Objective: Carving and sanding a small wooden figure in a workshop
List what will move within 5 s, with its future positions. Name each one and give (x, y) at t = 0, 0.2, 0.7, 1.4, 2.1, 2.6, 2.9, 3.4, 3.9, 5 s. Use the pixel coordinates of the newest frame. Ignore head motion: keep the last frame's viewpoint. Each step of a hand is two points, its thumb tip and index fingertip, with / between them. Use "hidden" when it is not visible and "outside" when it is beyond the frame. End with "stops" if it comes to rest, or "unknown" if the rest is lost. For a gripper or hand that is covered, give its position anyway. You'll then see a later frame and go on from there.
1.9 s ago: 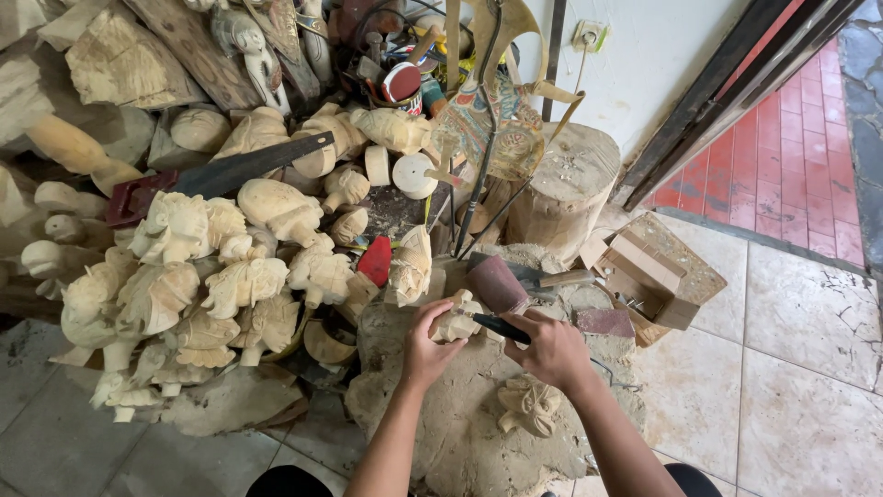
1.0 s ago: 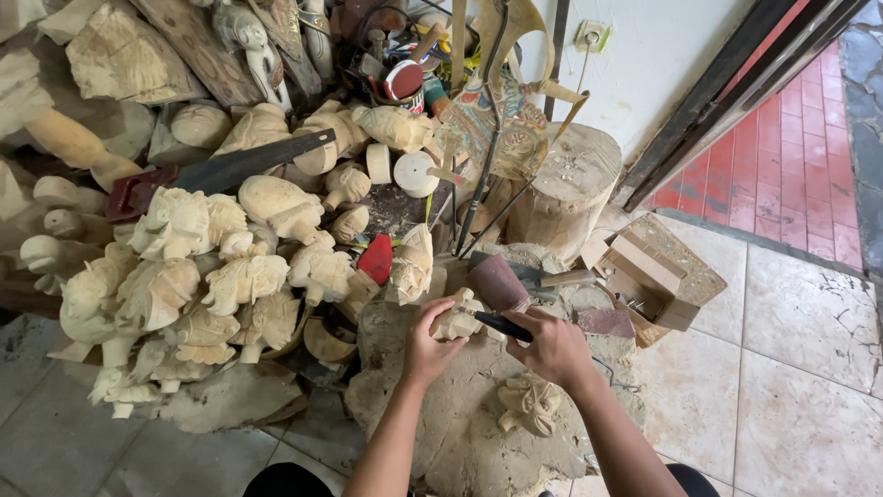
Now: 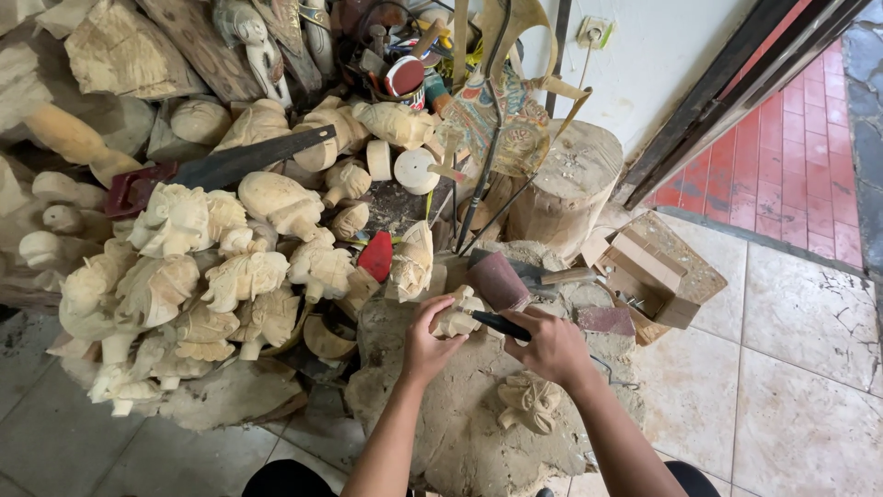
right hand: (503, 343)/(498, 319) (510, 340)/(506, 318) (511, 339)/(507, 316) (512, 334)/(510, 312) (517, 336)/(515, 313) (515, 336)/(512, 313) (512, 340)/(512, 316) (513, 343)/(512, 318) (516, 344)/(514, 320) (506, 350)/(503, 322)

